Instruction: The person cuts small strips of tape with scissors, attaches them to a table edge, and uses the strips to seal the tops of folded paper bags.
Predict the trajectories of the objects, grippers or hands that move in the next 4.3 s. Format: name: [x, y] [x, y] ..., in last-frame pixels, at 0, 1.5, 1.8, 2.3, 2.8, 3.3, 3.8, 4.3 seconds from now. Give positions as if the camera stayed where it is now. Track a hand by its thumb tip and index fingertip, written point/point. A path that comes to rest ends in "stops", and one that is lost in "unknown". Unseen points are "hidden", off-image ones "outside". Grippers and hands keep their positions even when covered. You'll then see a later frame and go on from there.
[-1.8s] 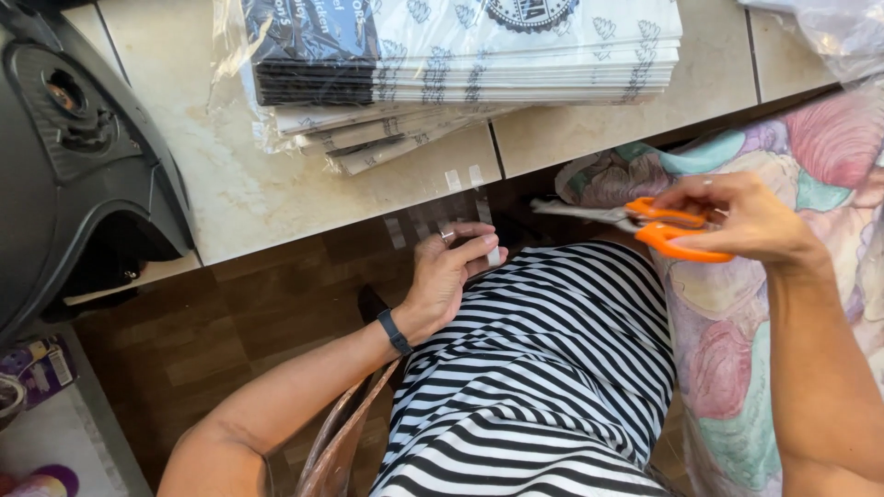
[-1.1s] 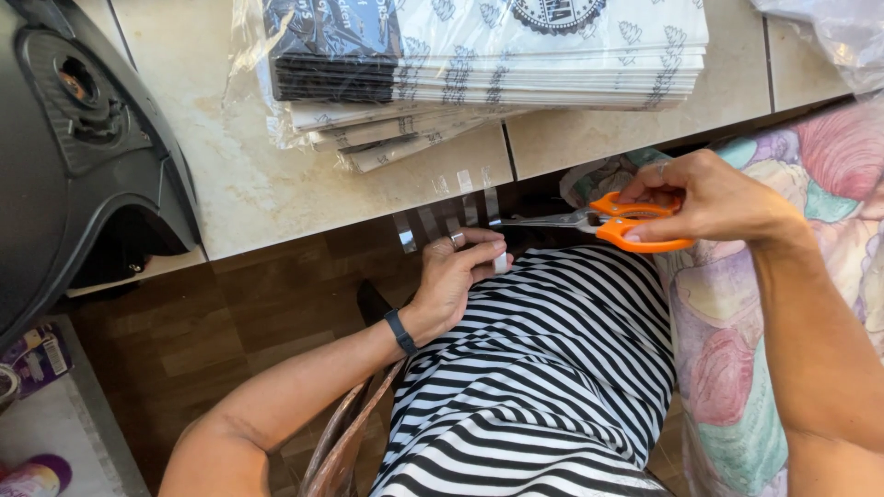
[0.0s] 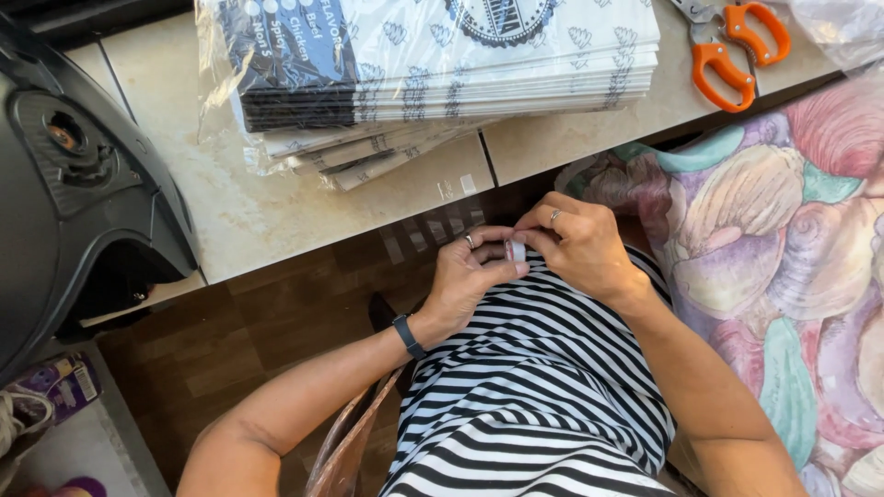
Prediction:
orange-handled scissors: [713, 28] [720, 69] [671, 203] [627, 210] [616, 211] [776, 58] [718, 25] [718, 25]
small roll of clear tape: [517, 251] [517, 242] [524, 243] [523, 247] [525, 249] [534, 253] [543, 245] [541, 255]
left hand: [528, 267]/[514, 229] [517, 223]/[521, 234] [525, 230]/[521, 219] [522, 229]/[522, 229] [524, 230]/[521, 229] [536, 238]/[535, 230] [554, 256]/[543, 229] [551, 264]/[541, 233]
right hand: [516, 228]/[518, 226] [740, 122]/[750, 103] [689, 239]/[681, 190] [650, 227]/[643, 204] [635, 224]/[621, 202] [767, 61]/[786, 64] [551, 219]/[551, 211] [544, 235]/[549, 238]

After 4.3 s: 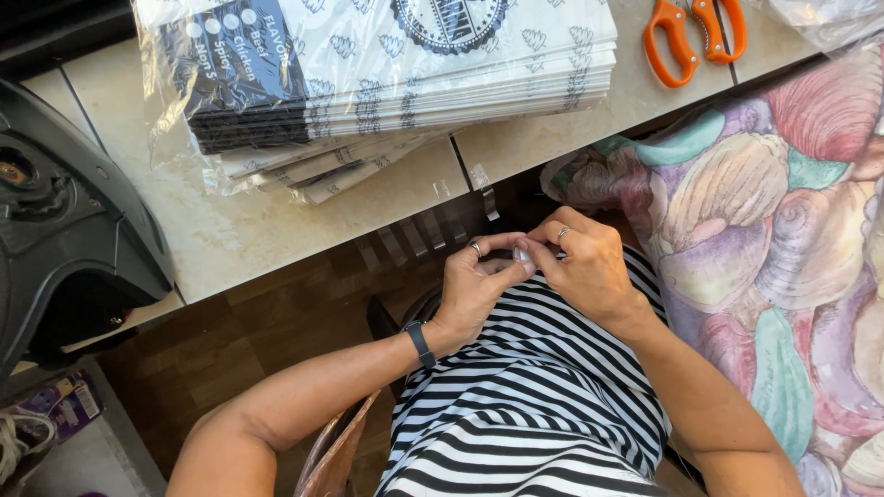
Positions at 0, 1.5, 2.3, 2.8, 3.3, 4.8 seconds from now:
orange-handled scissors: [688, 14] [682, 8] [638, 207] [626, 209] [748, 117] [677, 20]
small roll of clear tape: [522, 257] [517, 217] [527, 246] [528, 245] [528, 252] [539, 209]
left hand: [532, 265]/[522, 234] [524, 223]/[518, 209] [524, 226]/[524, 224] [524, 228]/[521, 225] [528, 233]/[528, 232] [542, 201]/[535, 206]
right hand: [524, 236]/[529, 239] [666, 60]/[725, 17] [675, 221]/[659, 190] [663, 219]/[648, 196] [768, 138]/[746, 108] [524, 139]/[539, 129]

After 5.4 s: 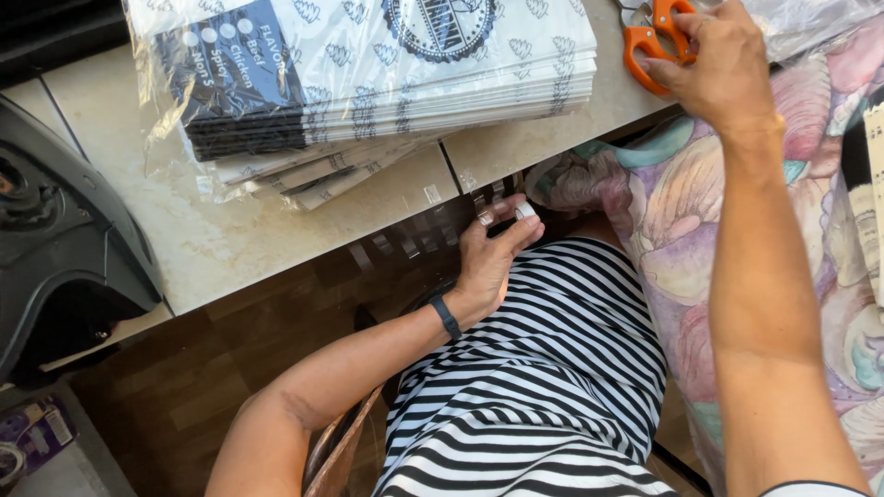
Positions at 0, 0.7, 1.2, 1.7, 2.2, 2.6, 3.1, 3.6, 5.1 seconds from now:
orange-handled scissors: [648, 21] [642, 201] [632, 200] [623, 203] [663, 22] [654, 15] [654, 15] [654, 15] [653, 198]
small roll of clear tape: [525, 213] [534, 240] [533, 241] [533, 245] [530, 236] [538, 239] [551, 218] [546, 200] [554, 226]
left hand: [534, 219]/[524, 199] [532, 220]/[529, 219] [532, 221]/[529, 222] [532, 227]/[530, 226] [540, 239]/[530, 225] [550, 240]/[537, 220] [562, 217]/[549, 209] [545, 185]/[537, 194] [551, 211]/[545, 206]
right hand: [645, 62]/[680, 15] [661, 219]/[663, 202] [659, 213]/[652, 197] [654, 213]/[647, 194] [659, 61]/[699, 23] [540, 223]/[546, 204] [556, 171]/[563, 170] [529, 136]/[555, 127] [683, 211]/[683, 189]

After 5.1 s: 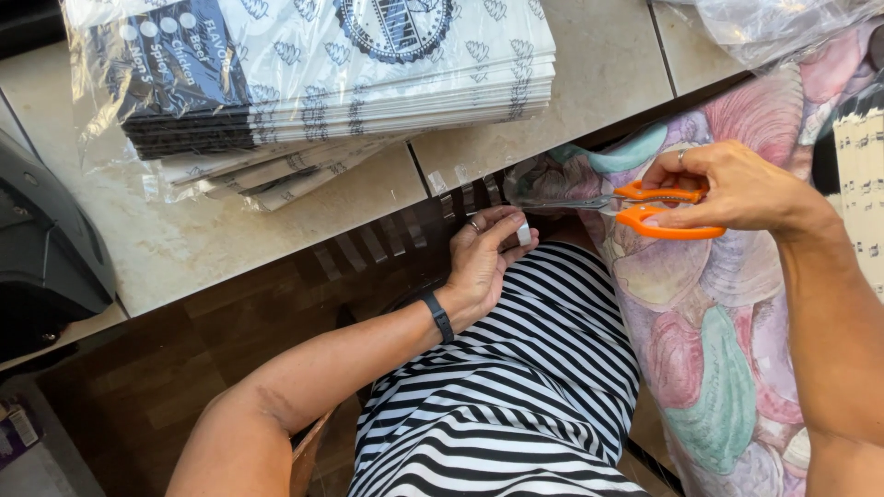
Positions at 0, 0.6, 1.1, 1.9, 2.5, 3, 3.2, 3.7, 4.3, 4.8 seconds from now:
orange-handled scissors: [617, 206] [647, 46] [624, 24] [624, 24] [624, 24] [624, 24] [624, 24] [615, 30] [659, 172] [636, 182]
small roll of clear tape: [522, 232] [545, 242] [553, 220] [556, 220] [534, 195] [532, 194] [534, 191] [539, 219] [545, 229] [544, 231]
left hand: [519, 216]/[514, 211] [548, 224]/[547, 225] [558, 220]/[543, 204] [560, 216]/[550, 213] [526, 180]/[524, 197] [524, 190]/[517, 185] [539, 195]/[525, 187] [532, 201]/[523, 202] [537, 209]/[538, 214] [537, 211]/[536, 211]
right hand: [647, 220]/[649, 197] [653, 79]/[678, 34] [576, 191]/[570, 180] [559, 175]/[567, 174] [526, 130]/[541, 122] [541, 111]/[560, 101] [525, 98]/[552, 101] [630, 65]/[643, 19] [683, 186]/[685, 165] [655, 194]/[665, 179]

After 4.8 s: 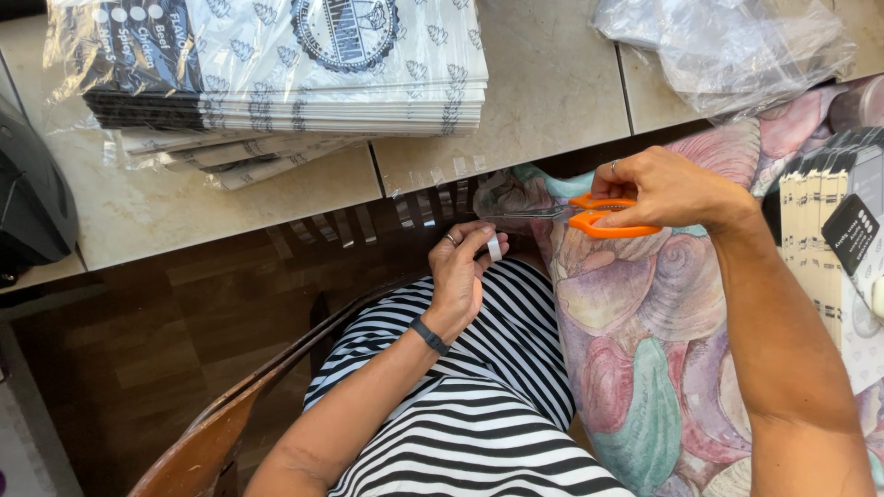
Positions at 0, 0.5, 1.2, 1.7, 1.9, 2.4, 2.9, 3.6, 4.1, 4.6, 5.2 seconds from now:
orange-handled scissors: [576, 213] [586, 73] [584, 64] [584, 64] [584, 64] [589, 84] [619, 202] [599, 96] stops
small roll of clear tape: [493, 247] [498, 236] [521, 228] [510, 211] [510, 210] [512, 227] [515, 250] [496, 271] [477, 281] [477, 278] [527, 283]
left hand: [489, 228]/[488, 228] [506, 246]/[495, 228] [528, 237]/[519, 228] [511, 199]/[504, 217] [505, 207]/[494, 197] [508, 214]/[501, 218] [515, 235]/[509, 227] [503, 274]/[497, 257] [491, 278]/[482, 255] [490, 278]/[482, 253] [525, 287]/[521, 260]
right hand: [594, 227]/[608, 214] [591, 111]/[622, 63] [520, 181]/[536, 181] [503, 134]/[515, 135] [523, 100]/[539, 103] [585, 116]/[623, 95] [643, 224]/[647, 202] [525, 189]/[521, 178] [496, 195]/[496, 190] [509, 195]/[491, 188] [541, 210]/[540, 210]

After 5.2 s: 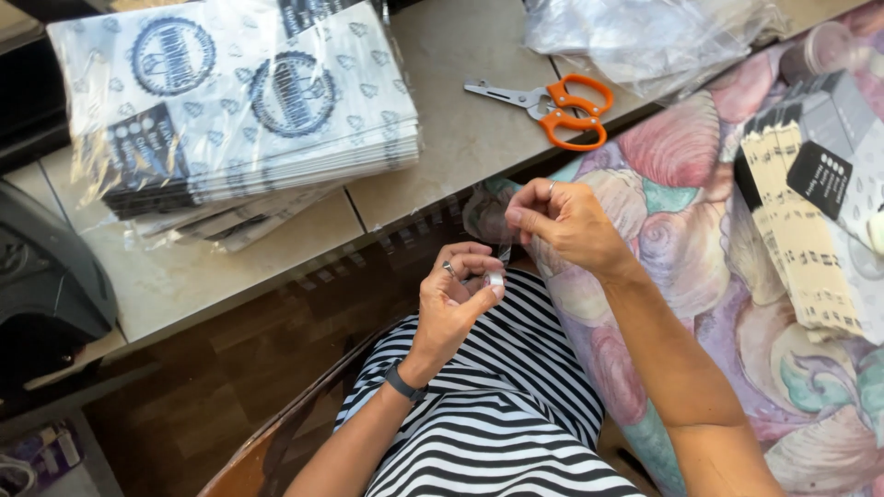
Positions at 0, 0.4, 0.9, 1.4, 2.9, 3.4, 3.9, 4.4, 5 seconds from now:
small roll of clear tape: [495, 280] [551, 254] [599, 265] [603, 261] [477, 114] [479, 124] [480, 136] hidden hidden
plastic-wrapped pack of printed paper bags: [242, 99] [242, 99] [242, 99] [242, 99] [242, 99] [247, 92] [284, 20] [788, 213] [761, 244]
left hand: [503, 286]/[496, 262] [551, 261]/[539, 207] [584, 288]/[564, 197] [584, 280]/[563, 201] [481, 130]/[458, 68] [337, 180]/[346, 103] [253, 43]/outside [741, 169]/[712, 108] [705, 215]/[713, 116]
right hand: [505, 212]/[504, 213] [595, 207]/[595, 212] [614, 205]/[610, 211] [600, 210]/[600, 214] [612, 187]/[607, 190] [462, 147]/[461, 123] [522, 134]/[542, 73] outside [800, 258]/outside

